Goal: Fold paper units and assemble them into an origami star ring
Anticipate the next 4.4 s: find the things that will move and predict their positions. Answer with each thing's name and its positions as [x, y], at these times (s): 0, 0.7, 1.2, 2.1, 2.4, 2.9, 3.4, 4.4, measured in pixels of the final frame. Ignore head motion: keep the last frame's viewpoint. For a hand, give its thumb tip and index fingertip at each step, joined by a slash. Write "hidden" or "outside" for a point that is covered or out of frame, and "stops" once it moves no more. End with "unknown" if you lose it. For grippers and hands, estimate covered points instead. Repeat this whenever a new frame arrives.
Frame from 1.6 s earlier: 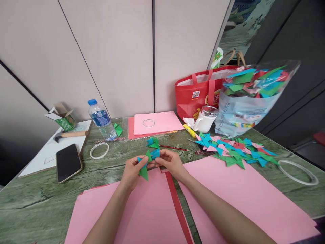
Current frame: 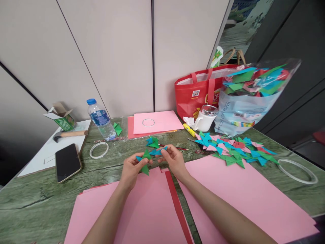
left hand: [149, 159]/[148, 156] [149, 160]/[149, 157] [149, 160]/[150, 157] [151, 162]/[151, 158] [152, 162]/[151, 158] [151, 161]/[152, 158] [151, 160]/[152, 158] [152, 160]/[153, 162]
right hand: [163, 150]/[164, 151] [159, 158]/[160, 155] [159, 157]/[160, 155] [160, 156]/[160, 152] [160, 156]/[160, 152] [160, 156]/[160, 152] [159, 157]/[161, 155] [158, 158]/[160, 160]

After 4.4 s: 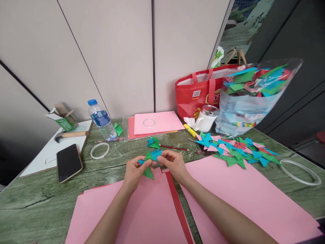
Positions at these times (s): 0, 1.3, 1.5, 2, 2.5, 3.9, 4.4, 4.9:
green and blue origami star ring: [149, 164] [147, 167] [145, 166] [144, 166] [144, 166] [141, 162] [143, 166] [143, 165]
blue folded paper unit: [157, 155] [148, 154] [146, 154] [147, 154] [147, 154] [142, 150] [145, 154] [144, 153]
green folded paper unit: [155, 144] [155, 144] [155, 144] hidden hidden [160, 156] [167, 167] [190, 201]
blue folded paper unit: [150, 142] [150, 142] [150, 142] [155, 146] [160, 151] hidden [169, 151] [169, 151]
green folded paper unit: [155, 140] [155, 140] [155, 140] [155, 147] [155, 154] [158, 152] stops
left hand: [152, 160]/[154, 163] [149, 157]/[149, 157] [146, 156]/[147, 157] [145, 156]/[148, 156] [145, 155]/[149, 155] [142, 153]/[145, 155] stops
right hand: [158, 158]/[160, 160] [161, 154]/[158, 152] [163, 149]/[156, 147] [151, 149]/[147, 150] [163, 152]/[165, 153] [160, 155]/[161, 156] unknown

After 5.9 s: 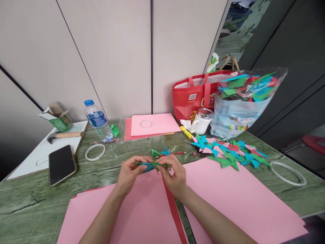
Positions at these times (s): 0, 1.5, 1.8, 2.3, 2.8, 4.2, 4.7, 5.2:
green and blue origami star ring: [147, 166] [149, 170] [150, 171] [149, 174] [149, 175] [137, 165] [142, 168] [146, 170]
blue folded paper unit: hidden [148, 159] [149, 160] [149, 162] [149, 162] [130, 154] [136, 157] [137, 161]
green folded paper unit: [160, 165] [159, 160] [159, 161] [158, 163] [158, 163] [137, 150] [144, 155] [144, 156]
left hand: [148, 166]/[146, 164] [149, 163]/[151, 158] [152, 164]/[154, 164] [152, 167]/[155, 169] [152, 166]/[154, 171] [136, 156]/[134, 150] [143, 159]/[143, 161] [146, 161]/[144, 157]
right hand: [160, 166]/[159, 166] [158, 162]/[156, 159] [157, 162]/[158, 159] [155, 164]/[157, 162] [156, 164]/[157, 162] [153, 173]/[148, 174] [155, 163]/[158, 160] [161, 155]/[161, 153]

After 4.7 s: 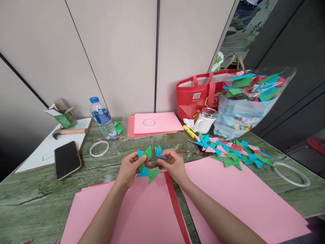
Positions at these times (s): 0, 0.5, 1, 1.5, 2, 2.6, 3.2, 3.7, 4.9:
green and blue origami star ring: [146, 165] [150, 167] [151, 168] [151, 166] [152, 162] [152, 162] [152, 162] [155, 165] [155, 168]
blue folded paper unit: [160, 152] [164, 151] [164, 151] [164, 155] [167, 164] [167, 164] [165, 161] stops
green folded paper unit: [148, 152] [149, 153] [150, 155] [149, 155] hidden hidden hidden [151, 160] [155, 161]
left hand: [147, 156]/[147, 157] [151, 158]/[148, 154] [151, 158]/[151, 158] [152, 159]/[151, 159] [153, 163]/[153, 160] [152, 164]/[152, 160] [152, 164]/[152, 161] [153, 163]/[151, 160] [156, 163]/[154, 163]
right hand: [159, 160]/[161, 157] [165, 153]/[164, 151] [166, 153]/[167, 153] [163, 158]/[165, 153] [164, 165]/[163, 164] [164, 165]/[163, 165] [164, 163]/[162, 160] [165, 162]/[162, 159] [161, 162]/[163, 163]

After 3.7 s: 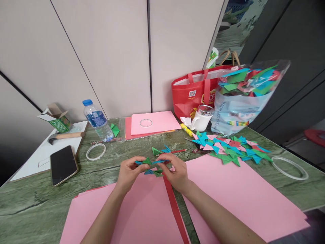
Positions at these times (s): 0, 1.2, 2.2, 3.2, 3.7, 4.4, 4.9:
right hand: [161, 163]/[158, 160] [157, 164]/[159, 164] [160, 165]/[160, 165] [161, 167]/[160, 169] [161, 167]/[160, 169] [157, 165]/[156, 155] [155, 164]/[156, 161]

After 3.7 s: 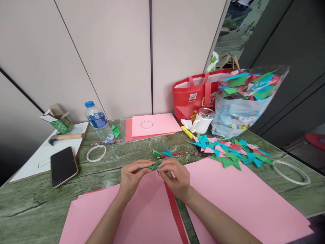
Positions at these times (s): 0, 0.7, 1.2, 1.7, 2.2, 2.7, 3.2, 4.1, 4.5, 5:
green and blue origami star ring: [152, 167] [153, 171] [152, 175] [152, 178] [152, 178] [151, 177] [147, 171] [148, 168] [146, 169] [149, 176]
blue folded paper unit: [159, 167] [161, 163] [160, 164] [158, 164] [158, 165] [157, 165] [147, 159] [148, 159] [145, 157] [147, 161]
green folded paper unit: hidden [151, 163] [151, 163] [150, 164] [150, 165] [149, 165] [139, 160] [138, 162] [135, 159] hidden
left hand: [151, 169]/[153, 166] [152, 167]/[151, 163] [153, 167]/[149, 166] [154, 169]/[150, 169] [154, 170]/[150, 170] [153, 169]/[155, 170] [146, 163]/[145, 159] [146, 162]/[146, 160] [144, 159]/[143, 158] [147, 161]/[145, 164]
right hand: [162, 170]/[161, 172] [158, 167]/[157, 157] [156, 167]/[157, 163] [156, 168]/[156, 163] [155, 168]/[155, 164] [154, 168]/[157, 162] [171, 155]/[165, 155] [164, 158]/[163, 150] [166, 155]/[167, 147] [160, 159]/[153, 152]

